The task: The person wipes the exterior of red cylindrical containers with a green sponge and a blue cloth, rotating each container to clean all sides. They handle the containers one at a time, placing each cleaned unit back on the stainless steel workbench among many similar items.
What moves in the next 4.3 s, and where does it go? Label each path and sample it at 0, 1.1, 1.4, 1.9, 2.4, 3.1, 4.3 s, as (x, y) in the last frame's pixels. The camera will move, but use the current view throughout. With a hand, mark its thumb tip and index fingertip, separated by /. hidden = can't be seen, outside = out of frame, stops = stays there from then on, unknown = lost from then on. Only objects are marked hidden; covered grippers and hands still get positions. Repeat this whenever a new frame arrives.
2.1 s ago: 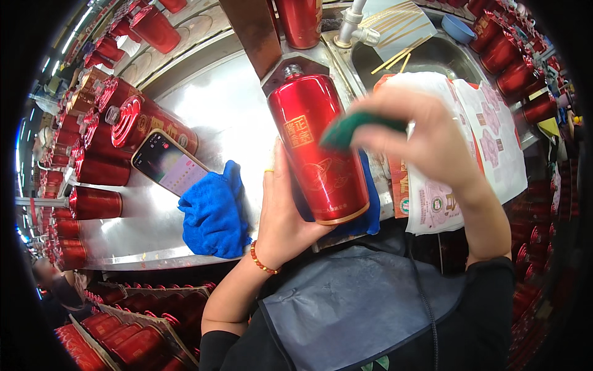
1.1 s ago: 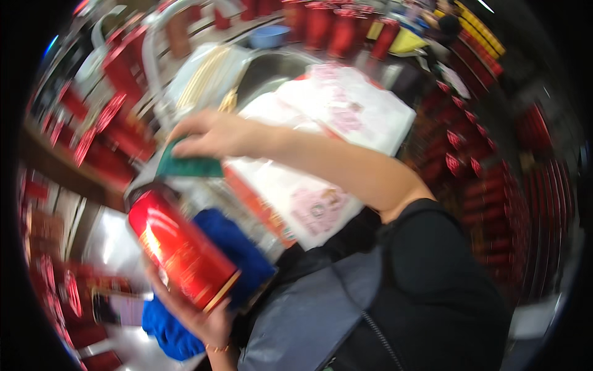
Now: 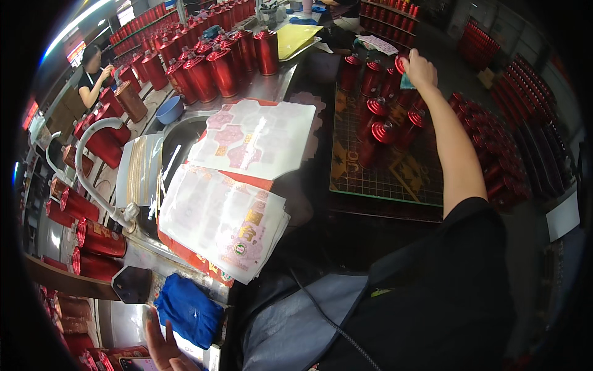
green wiping pad: (408, 83) (207, 151) (100, 173) (62, 233) (60, 242) (69, 272) hidden
left hand: (169, 366)/(147, 322) (156, 357)/(144, 348) (178, 345)/(160, 337) (190, 340)/(174, 333) stops
right hand: (401, 58)/(411, 56) (160, 155)/(166, 146) (75, 187)/(81, 175) (53, 250)/(43, 236) (52, 258)/(44, 247) (60, 288)/(47, 286) unknown

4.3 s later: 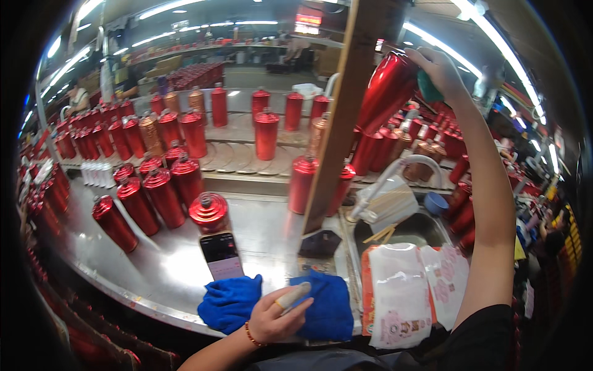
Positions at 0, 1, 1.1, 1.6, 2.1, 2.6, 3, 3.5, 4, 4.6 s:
green wiping pad: (429, 87) (409, 276) (400, 279) (379, 304) (381, 304) (384, 302) (428, 295) (445, 337) (436, 338) (439, 318)
plain red bottle: (385, 91) (363, 294) (355, 289) (327, 290) (330, 283) stops
left hand: (298, 310)/(311, 300) (385, 327)/(344, 261) (373, 319)/(336, 261) (338, 282)/(320, 259) (349, 279)/(310, 253) (328, 269)/(308, 250) (314, 297)/(285, 257) (318, 300)/(288, 259) stops
right hand: (408, 50)/(410, 62) (391, 259)/(388, 256) (384, 258)/(383, 244) (346, 284)/(341, 270) (351, 280)/(349, 260) (360, 276)/(356, 255) (415, 275)/(414, 269) (427, 329)/(438, 309) (419, 330)/(430, 298) (421, 312)/(419, 287)

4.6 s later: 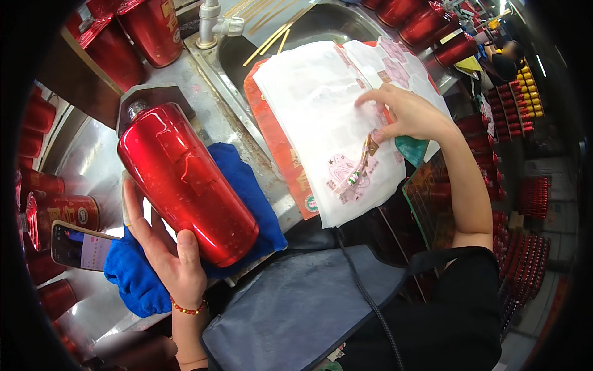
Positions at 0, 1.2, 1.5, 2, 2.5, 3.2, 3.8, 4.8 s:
green wiping pad: (411, 149) (421, 159) (457, 197) (481, 236) (361, 27) (359, 21) (418, 185) (253, 152)
plain red bottle: (187, 182) (187, 182) (187, 182) (187, 182) (187, 182) (203, 178) (207, 170) (203, 176)
decal with gold characters: (355, 168) (359, 172) (396, 190) (382, 287) (334, 13) (327, 10) (114, 300) (185, 178)
left hand: (183, 232)/(127, 181) (183, 230)/(126, 183) (301, 298)/(216, 205) (366, 215)/(350, 206) (175, 200)/(164, 187) (256, 231)/(187, 185) (245, 230)/(151, 189) (229, 215)/(150, 169)
right hand: (380, 142)/(363, 104) (389, 143)/(390, 135) (417, 158)/(412, 153) (421, 208)/(405, 179) (336, 6)/(333, 9) outside/(335, 0) (354, 93)/(334, 81) (183, 116)/(184, 103)

